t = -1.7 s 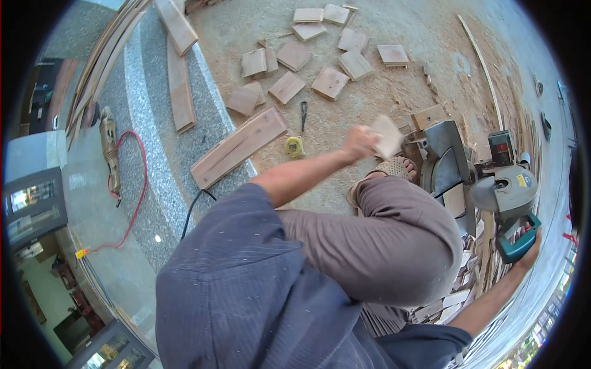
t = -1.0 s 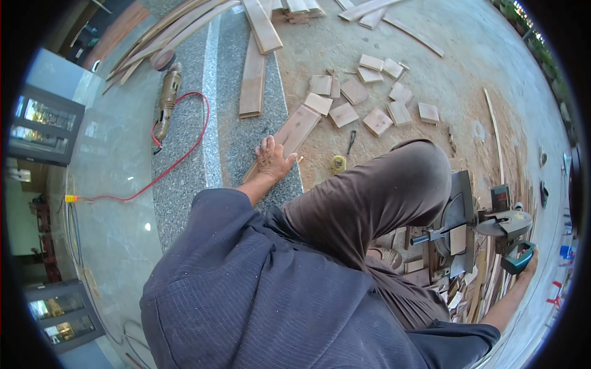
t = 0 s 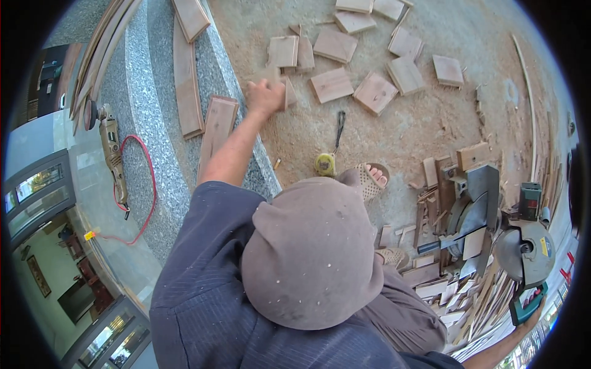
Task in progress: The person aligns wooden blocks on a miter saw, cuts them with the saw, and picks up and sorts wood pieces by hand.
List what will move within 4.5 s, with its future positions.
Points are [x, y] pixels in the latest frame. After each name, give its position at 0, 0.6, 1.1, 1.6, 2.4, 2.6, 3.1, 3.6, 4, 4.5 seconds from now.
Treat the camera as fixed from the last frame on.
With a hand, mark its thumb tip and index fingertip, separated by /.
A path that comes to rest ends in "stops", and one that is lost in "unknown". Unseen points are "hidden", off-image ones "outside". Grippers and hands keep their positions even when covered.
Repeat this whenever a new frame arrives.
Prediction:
pale square wood block: [266, 83] [274, 84] [265, 85] [266, 101] [273, 106] stops
brown knotted wood block: [304, 54] [304, 54] [304, 54] [304, 54] [304, 54] [301, 52] [346, 36] [346, 39] [312, 38] [312, 38]
brown square wood block: [335, 45] [335, 45] [335, 45] [335, 45] [335, 45] [335, 45] [335, 45] [355, 48] [332, 48] [332, 48]
left hand: [281, 89]/[263, 82] [300, 81]/[269, 72] [307, 96]/[278, 77] [280, 108]/[278, 95] [287, 97]/[276, 69] [300, 72]/[286, 58] [343, 49]/[329, 38] [360, 60]/[349, 43] [378, 87]/[365, 67] [368, 60]/[359, 43]
right hand: [545, 297]/[541, 291] [542, 314]/[539, 307] [545, 306]/[543, 300] [546, 304]/[544, 298] [544, 305]/[542, 298] [544, 303]/[543, 296] [538, 312]/[539, 306] [536, 313]/[540, 306] [537, 314]/[538, 304] [533, 318]/[535, 310]

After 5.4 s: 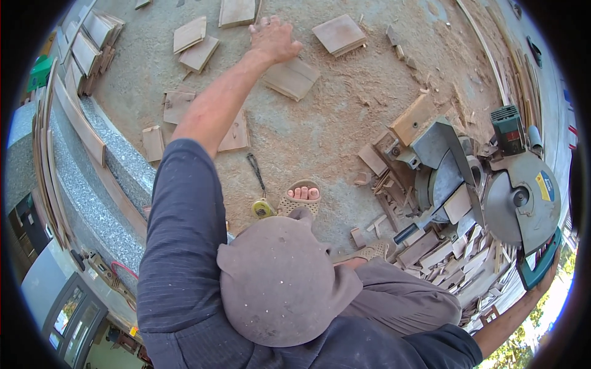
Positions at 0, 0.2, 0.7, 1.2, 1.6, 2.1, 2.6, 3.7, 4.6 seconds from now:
tan grooved wood block: [292, 78] [297, 84] [339, 139] [370, 202] outside [394, 253] hidden [351, 144] [353, 138]
short tan wood board: hidden hidden hidden [442, 272] [442, 272] [442, 272] [442, 272] [442, 272] [426, 299]
left hand: [299, 45]/[289, 27] [289, 100]/[294, 79] [304, 123]/[345, 110] [355, 175]/[361, 152] [443, 358]/[462, 315] [364, 205]/[386, 171] [222, 104]/[225, 111] [322, 133]/[307, 123] [319, 130]/[307, 120]
right hand: [557, 254]/[554, 241] [556, 255]/[554, 243] [553, 248]/[552, 235] [513, 288]/[511, 276] [421, 353]/[411, 322] [387, 351]/[393, 326] [363, 271]/[362, 263] [371, 278]/[369, 274] [408, 275]/[405, 272]

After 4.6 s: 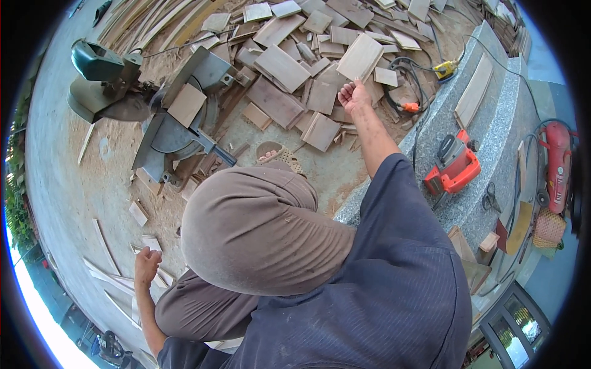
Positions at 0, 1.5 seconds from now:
short tan wood board: [360, 58] [327, 102]
right hand: [354, 78]/[347, 85] [325, 150]/[324, 138]

